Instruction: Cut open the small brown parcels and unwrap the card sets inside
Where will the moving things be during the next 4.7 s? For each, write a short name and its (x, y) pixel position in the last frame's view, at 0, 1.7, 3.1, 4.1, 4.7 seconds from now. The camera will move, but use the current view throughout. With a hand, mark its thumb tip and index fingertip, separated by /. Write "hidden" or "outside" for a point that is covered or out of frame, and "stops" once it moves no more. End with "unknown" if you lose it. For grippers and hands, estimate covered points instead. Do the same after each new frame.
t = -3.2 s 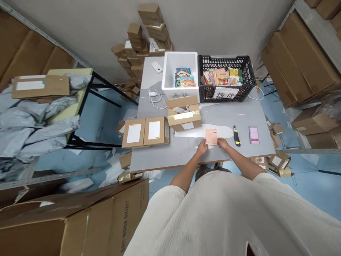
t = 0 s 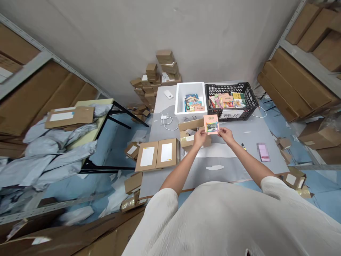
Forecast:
pink illustrated card set: (212, 124) (227, 100) stops
opened brown cardboard box: (193, 135) (197, 139) (191, 166) (100, 199) hidden
left hand: (207, 133)/(206, 131) (185, 139)/(184, 135) (174, 177)/(169, 166) (99, 221)/(83, 216) (148, 181)/(147, 171)
right hand: (217, 131)/(217, 130) (208, 131)/(207, 129) (205, 158)/(206, 151) (117, 187)/(115, 178) (167, 167)/(166, 163)

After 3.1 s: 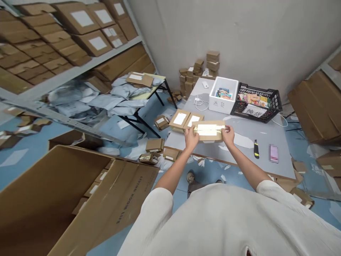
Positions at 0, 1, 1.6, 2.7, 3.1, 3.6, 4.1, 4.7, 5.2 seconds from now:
opened brown cardboard box: (209, 132) (138, 130) hidden hidden hidden hidden hidden hidden hidden
small brown parcel with white label: (194, 122) (194, 122) (192, 126) (202, 129) (222, 131) (231, 138) (231, 139) stops
left hand: (196, 134)/(195, 125) (139, 144)/(133, 136) (174, 134)/(175, 128) (197, 136)/(197, 134) (219, 140)/(219, 138) (226, 140)/(224, 133) (224, 136)/(222, 131) (225, 135)/(219, 129) unknown
right hand: (223, 129)/(224, 126) (157, 127)/(157, 122) (190, 131)/(189, 129) (207, 134)/(209, 131) (230, 138)/(229, 134) (241, 146)/(241, 146) (237, 146)/(238, 143) (240, 138)/(242, 135) (244, 141)/(244, 143)

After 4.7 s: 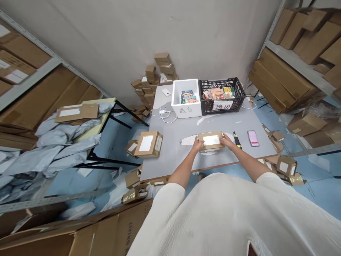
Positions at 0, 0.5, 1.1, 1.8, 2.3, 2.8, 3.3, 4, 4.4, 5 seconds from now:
small brown parcel with white label: (211, 142) (213, 142) (213, 145) (214, 143) (214, 143) (215, 140) (215, 141) (204, 139) (213, 136) (208, 135)
right hand: (219, 138)/(221, 133) (224, 138)/(226, 140) (223, 143)/(224, 136) (224, 145)/(225, 142) (222, 145)/(224, 137) (224, 138)/(226, 136) (224, 140)/(225, 140) (211, 137)/(214, 133) (219, 136)/(221, 133) (215, 135)/(216, 134)

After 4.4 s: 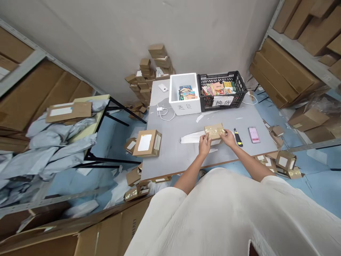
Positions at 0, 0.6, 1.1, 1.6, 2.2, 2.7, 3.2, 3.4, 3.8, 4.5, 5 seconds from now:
small brown parcel with white label: (214, 134) (208, 134) (199, 139) (210, 138) (213, 137) stops
black and yellow utility knife: (238, 138) (238, 138) (238, 138) (238, 138) (237, 136) (236, 136) (238, 136) (238, 131) (221, 128) (212, 135) (216, 134)
left hand: (209, 138)/(209, 133) (213, 137)/(212, 131) (190, 144)/(186, 140) (200, 144)/(200, 140) (211, 147)/(212, 140) (210, 146)/(210, 140) (208, 147)/(209, 140) (208, 147)/(210, 140) (209, 148)/(211, 141) (207, 150)/(209, 141) (207, 151)/(209, 140)

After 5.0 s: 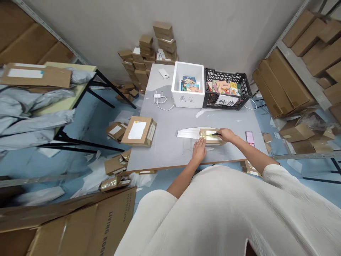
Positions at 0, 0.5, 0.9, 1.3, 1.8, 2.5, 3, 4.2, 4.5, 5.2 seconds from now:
black and yellow utility knife: (216, 134) (230, 134) (238, 135) (235, 137) (229, 134) (236, 143) (234, 143) (230, 140) (238, 136) (218, 130)
left hand: (204, 149)/(207, 139) (203, 149)/(206, 139) (209, 143)/(210, 136) (214, 142)/(214, 137) (213, 143)/(213, 137) (214, 144)/(214, 137) (214, 143)/(215, 137) (213, 136)/(215, 130) (213, 136)/(215, 130) (207, 144)/(209, 140)
right hand: (217, 136)/(217, 136) (231, 136)/(230, 137) (240, 139)/(239, 139) (234, 140)/(233, 140) (230, 135)/(228, 136) (233, 144)/(233, 145) (229, 143)/(230, 146) (230, 142)/(228, 138) (236, 139)/(236, 135) (218, 133)/(217, 131)

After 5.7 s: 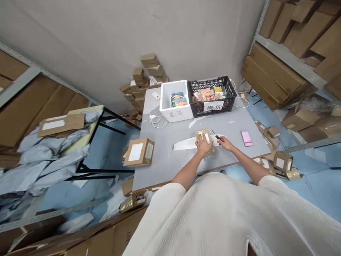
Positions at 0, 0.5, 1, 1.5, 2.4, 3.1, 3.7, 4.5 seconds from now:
black and yellow utility knife: (218, 137) (222, 137) (221, 138) (217, 137) (221, 143) (222, 145) (222, 141) (219, 143)
left hand: (211, 141)/(204, 134) (200, 153)/(209, 141) (206, 146)/(209, 138) (206, 148)/(209, 143) (206, 149)/(209, 144) (206, 149)/(209, 144) (208, 147)/(210, 140) (204, 141)/(205, 136)
right hand: (216, 139)/(218, 140) (223, 139)/(222, 141) (222, 140)/(221, 140) (221, 137)/(218, 137) (218, 144)/(219, 145) (219, 147)/(221, 147) (220, 141)/(220, 142) (220, 145)/(217, 140)

